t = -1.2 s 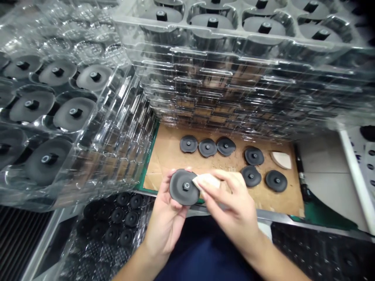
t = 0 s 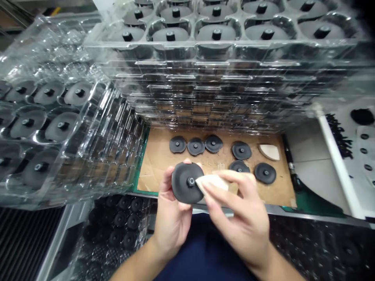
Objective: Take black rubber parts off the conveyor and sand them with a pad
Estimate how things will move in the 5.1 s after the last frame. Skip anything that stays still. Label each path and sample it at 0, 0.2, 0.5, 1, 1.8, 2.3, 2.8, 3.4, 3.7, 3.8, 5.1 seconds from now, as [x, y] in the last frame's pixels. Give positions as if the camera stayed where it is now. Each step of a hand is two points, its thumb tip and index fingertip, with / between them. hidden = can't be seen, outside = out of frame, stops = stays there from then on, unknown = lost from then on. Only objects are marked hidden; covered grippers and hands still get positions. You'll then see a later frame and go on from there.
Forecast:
black oval rubber part: [188, 183] [192, 185] [192, 180] [194, 175] [202, 187] [209, 204] [196, 209] [198, 185] [190, 188] [196, 198] [211, 211]
white fan-shaped sanding pad: [212, 184] [216, 184] [218, 174] [230, 177] [207, 203] [209, 184] [218, 180] [227, 177] [201, 204] [202, 180] [231, 166]
left hand: [199, 201]/[171, 173] [200, 203]/[173, 173] [195, 192]/[175, 168] [193, 178]/[186, 160] [214, 199]/[206, 170] [215, 202]/[214, 187] [193, 193]/[201, 179] [192, 195]/[193, 166] [200, 196]/[191, 170] [207, 201]/[201, 175] [198, 208]/[216, 185]
right hand: [208, 207]/[198, 196] [214, 204]/[203, 195] [219, 184]/[213, 175] [226, 181]/[221, 171] [216, 200]/[201, 192] [213, 184]/[197, 185] [204, 179]/[186, 178] [226, 181]/[219, 167] [194, 194]/[180, 190] [216, 194]/[202, 175] [238, 174]/[223, 168]

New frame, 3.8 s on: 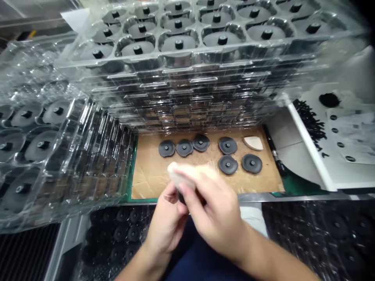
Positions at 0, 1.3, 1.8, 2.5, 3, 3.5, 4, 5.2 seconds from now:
black oval rubber part: [183, 196] [193, 204] [183, 211] [176, 213] [172, 187] [174, 198] [167, 192] [183, 217]
white fan-shaped sanding pad: [180, 176] [210, 160] [181, 209] [197, 185] [205, 174] [178, 217] [200, 169] [196, 178]
left hand: [192, 197]/[188, 173] [177, 203]/[199, 180] [182, 208]/[196, 186] [175, 216]/[179, 181] [162, 198]/[167, 169] [181, 208]/[181, 179] [150, 203]/[167, 171] [174, 218]/[174, 223]
right hand: [195, 188]/[180, 172] [217, 167]/[203, 163] [198, 205]/[174, 202] [181, 193]/[156, 199] [200, 179]/[192, 170] [178, 218]/[161, 218] [197, 170]/[191, 165] [196, 224]/[191, 226]

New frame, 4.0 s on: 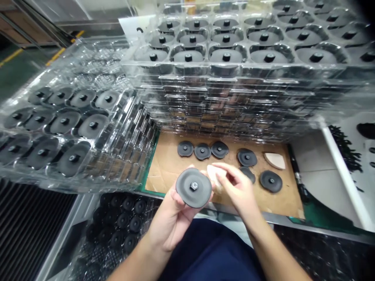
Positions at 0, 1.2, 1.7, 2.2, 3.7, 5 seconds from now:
black oval rubber part: [193, 187] [197, 217] outside [125, 274] hidden hidden
white fan-shaped sanding pad: [215, 174] [208, 182] [208, 182] [208, 182] [208, 182] [178, 179]
left hand: [180, 193]/[192, 169] [191, 214]/[186, 221] outside [117, 276]/[113, 273] [223, 200]/[228, 185] [183, 187]/[185, 170]
right hand: [215, 174]/[209, 168] [210, 226]/[201, 228] unknown

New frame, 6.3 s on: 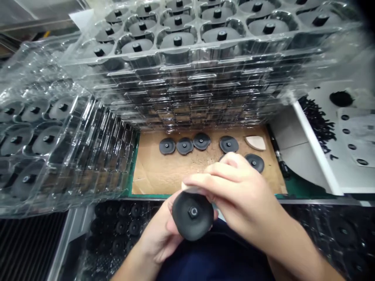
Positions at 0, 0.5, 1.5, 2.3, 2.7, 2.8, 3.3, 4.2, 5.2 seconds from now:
white fan-shaped sanding pad: [193, 189] [185, 191] [171, 194] [201, 187] [189, 197] [189, 200] [201, 178] [205, 201] [183, 206]
black oval rubber part: [193, 214] [193, 214] [176, 183] [184, 186] [180, 185] [179, 186] [166, 178] [167, 184] [178, 190]
left hand: [186, 218]/[199, 189] [182, 216]/[192, 180] [177, 185]/[178, 170] [185, 196]/[178, 168] [182, 189]/[175, 165] [181, 188]/[173, 165] [157, 180]/[158, 162] [167, 189]/[158, 162] [185, 193]/[183, 175]
right hand: [192, 194]/[176, 199] [196, 188]/[178, 189] [174, 187]/[163, 183] [204, 194]/[191, 190] [200, 193]/[187, 187] [197, 192]/[184, 189] [198, 178]/[194, 174] [202, 198]/[192, 197] [178, 197]/[164, 192]

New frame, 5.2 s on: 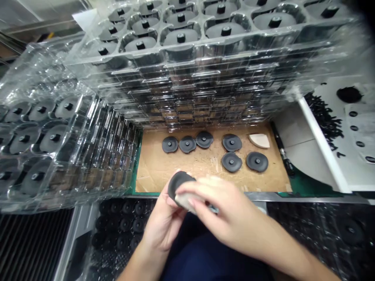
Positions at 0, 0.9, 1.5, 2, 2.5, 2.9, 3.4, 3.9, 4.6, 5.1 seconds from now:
white fan-shaped sanding pad: [187, 202] [190, 185] [192, 174] [189, 185] [196, 183] [199, 183] [168, 178] [184, 191] [194, 172] [194, 172]
black oval rubber part: [182, 187] [188, 208] [183, 202] [178, 192] [174, 184] [172, 179] [177, 196] [187, 205] [171, 188] [180, 202]
left hand: [189, 190]/[186, 173] [191, 194]/[194, 181] [179, 204]/[192, 182] unknown
right hand: [182, 193]/[169, 189] [194, 183]/[174, 189] [202, 182]/[186, 176] [189, 192]/[168, 199] [187, 185]/[167, 191] [200, 181]/[193, 177] [176, 191]/[162, 185] [203, 189]/[179, 196] [207, 179]/[195, 177] [189, 213]/[185, 205]

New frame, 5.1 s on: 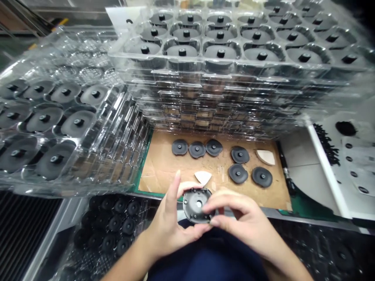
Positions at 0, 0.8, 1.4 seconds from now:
black oval rubber part: [199, 205] [184, 102] outside
left hand: [201, 226]/[181, 169] [163, 98]/[174, 92] outside

